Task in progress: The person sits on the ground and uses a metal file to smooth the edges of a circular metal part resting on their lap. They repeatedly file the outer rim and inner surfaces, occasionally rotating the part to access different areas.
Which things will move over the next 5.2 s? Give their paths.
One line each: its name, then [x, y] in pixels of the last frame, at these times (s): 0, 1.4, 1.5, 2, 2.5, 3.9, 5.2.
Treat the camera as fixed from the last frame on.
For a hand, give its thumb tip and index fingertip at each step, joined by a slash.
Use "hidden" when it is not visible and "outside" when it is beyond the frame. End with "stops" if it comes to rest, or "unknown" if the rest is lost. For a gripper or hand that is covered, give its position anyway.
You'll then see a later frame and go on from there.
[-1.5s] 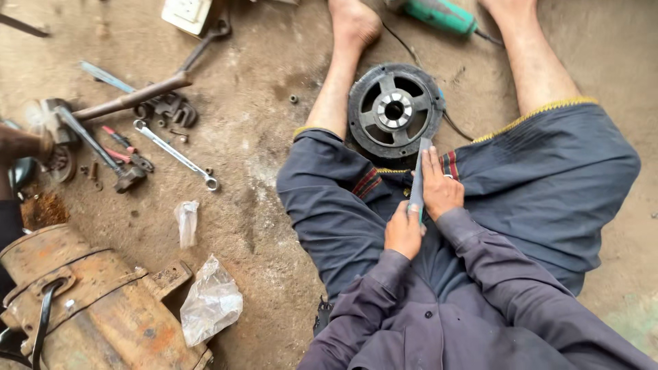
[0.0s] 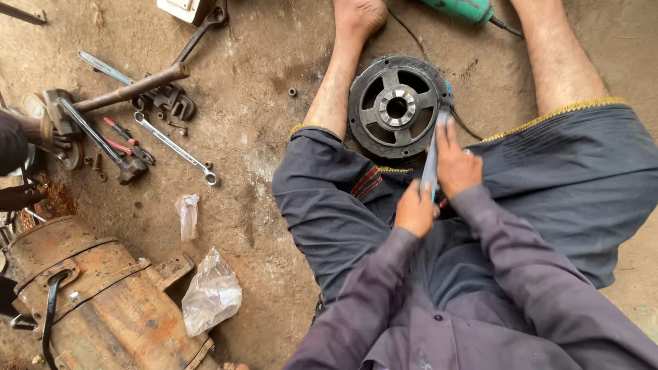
metal file with green handle: [431, 164] [423, 156] [422, 166] [417, 169] [409, 170] [419, 164] [442, 157]
left hand: [428, 184]/[433, 190] [418, 176]/[424, 186] [419, 179]/[426, 187] [415, 188]/[425, 194] [405, 184]/[417, 193] [415, 182]/[422, 191] [435, 175]/[437, 185]
right hand: [432, 151]/[443, 123] [423, 141]/[431, 118] [421, 146]/[429, 121] [418, 151]/[425, 127] [418, 148]/[423, 122] [405, 137]/[423, 111] [429, 126]/[454, 100]

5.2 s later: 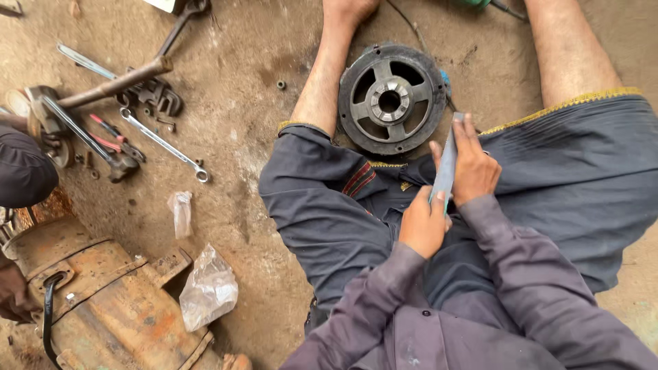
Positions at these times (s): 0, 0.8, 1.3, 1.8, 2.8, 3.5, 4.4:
metal file with green handle: [445, 171] [427, 158] [432, 153] [432, 145] [435, 142] [449, 131] [430, 183]
left hand: [438, 188]/[440, 195] [423, 182]/[430, 188] [429, 176]/[435, 184] [432, 168]/[438, 176] [434, 168]/[445, 175] [446, 149]/[447, 161] [425, 208]/[442, 210]
right hand: [434, 142]/[457, 118] [425, 138]/[439, 116] [427, 129]/[440, 105] [427, 123]/[443, 96] [423, 123]/[436, 101] [437, 106]/[455, 77] [420, 169]/[434, 140]

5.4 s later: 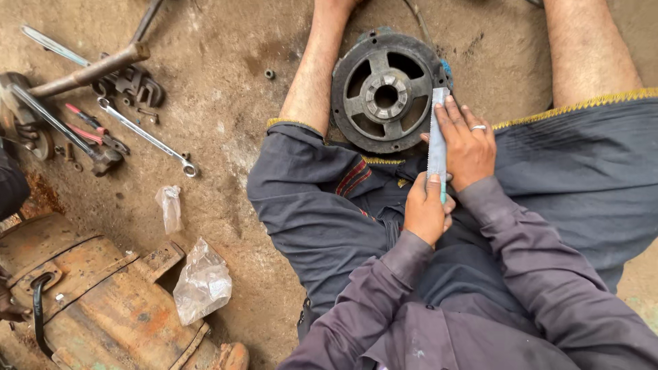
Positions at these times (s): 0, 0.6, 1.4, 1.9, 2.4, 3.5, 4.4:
metal file with green handle: [437, 149] [436, 160] [451, 156] [542, 70] [535, 49] [472, 200] [530, 108]
left hand: [435, 178]/[451, 182] [433, 182]/[452, 184] [456, 178]/[467, 182] [404, 187]/[407, 185] [403, 192]/[406, 190] [392, 186]/[392, 176] outside
right hand: [425, 139]/[438, 110] [425, 144]/[436, 115] [438, 136]/[448, 105] [472, 76]/[465, 76] [469, 70]/[461, 70] [465, 167]/[452, 146] [490, 81]/[477, 82]

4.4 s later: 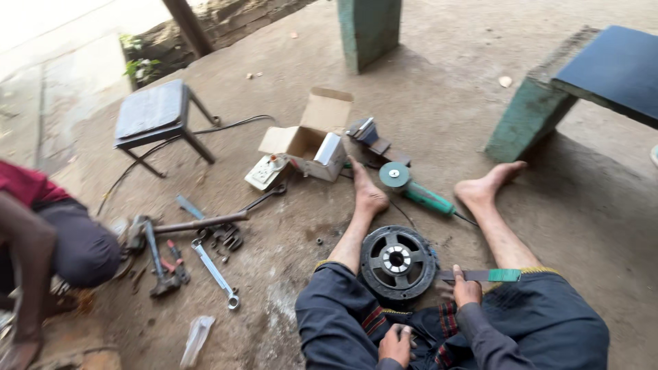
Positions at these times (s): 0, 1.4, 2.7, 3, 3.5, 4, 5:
metal file with green handle: [480, 275] [485, 337] [430, 331] [431, 325] [436, 326] [436, 334] [438, 325]
circular spoked metal part: [397, 260] [400, 268] [399, 280] stops
left hand: [377, 173]/[347, 149] [407, 193]/[375, 162] [426, 355]/[435, 368] [429, 350]/[439, 362] [433, 343]/[442, 356] [436, 357]/[444, 367] [440, 342]/[449, 347]
right hand: [451, 256]/[446, 260] [471, 324]/[473, 308] [431, 329]/[433, 301] [440, 331]/[434, 300] [445, 324]/[433, 294] [431, 327]/[440, 304] [434, 312]/[435, 289]

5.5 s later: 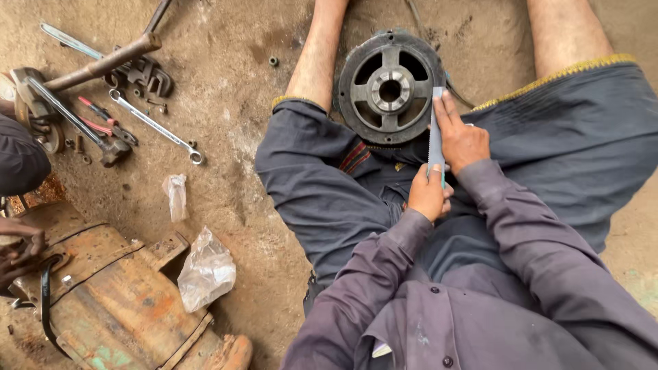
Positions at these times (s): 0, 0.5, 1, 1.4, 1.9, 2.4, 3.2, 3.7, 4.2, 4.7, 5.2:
metal file with green handle: [436, 144] [428, 183] [430, 129] [433, 129] [434, 124] [449, 113] [444, 118] [436, 138] [434, 132] [437, 135] [448, 100]
left hand: [440, 163]/[450, 167] [425, 203]/[436, 208] [428, 160]/[439, 166] [433, 157]/[444, 162] [436, 153]/[445, 160] [447, 136]/[455, 136] [444, 140]/[450, 144] [433, 161]/[445, 166] [431, 153]/[441, 155] [440, 149]/[452, 153] [445, 111]/[454, 114]
right hand: [433, 125]/[437, 97] [420, 172]/[433, 140] [446, 127]/[441, 90] [446, 122]/[439, 86] [452, 119]/[441, 81] [463, 99]/[456, 63] [461, 100]/[454, 63] [450, 123]/[442, 87] [449, 113]/[438, 79] [451, 104]/[437, 73] [461, 71]/[443, 41]

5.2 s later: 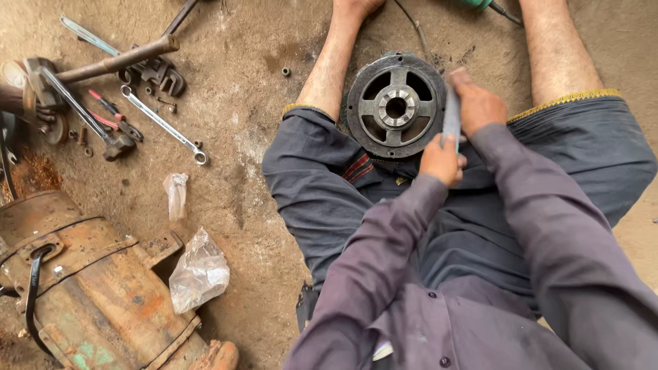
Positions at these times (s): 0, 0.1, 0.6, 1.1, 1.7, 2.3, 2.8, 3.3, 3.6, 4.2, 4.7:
metal file with green handle: [451, 118] [455, 138] [372, 126] [378, 78] [378, 148] [377, 145] [376, 145] [378, 156] [373, 142] [358, 104] [356, 135]
circular spoked metal part: [396, 107] [396, 107] [392, 109] [417, 106] [419, 106] [419, 106] [419, 106] [419, 102] [418, 102] [396, 112] [395, 110]
black power cord: [421, 36] [421, 36] [421, 36] [421, 36] [443, 34] [477, 21] [490, 34] [475, 50] stops
left hand: [448, 128]/[457, 131] [443, 156]/[451, 159] [379, 139]/[388, 136] [381, 103]/[377, 103] [377, 171]/[385, 173] [377, 170]/[383, 172] [374, 168]/[386, 175] [374, 179]/[387, 188] [375, 161]/[378, 158] [359, 124]/[371, 127] [355, 156]/[370, 157]
right hand: [464, 93]/[449, 65] [469, 110]/[468, 69] [357, 86]/[368, 47] [434, 62]/[454, 37] [471, 93]/[483, 83] outside [564, 10]/[554, 18] [429, 123]/[461, 121] [475, 101]/[481, 97] [443, 116]/[450, 108] [423, 194]/[439, 188]

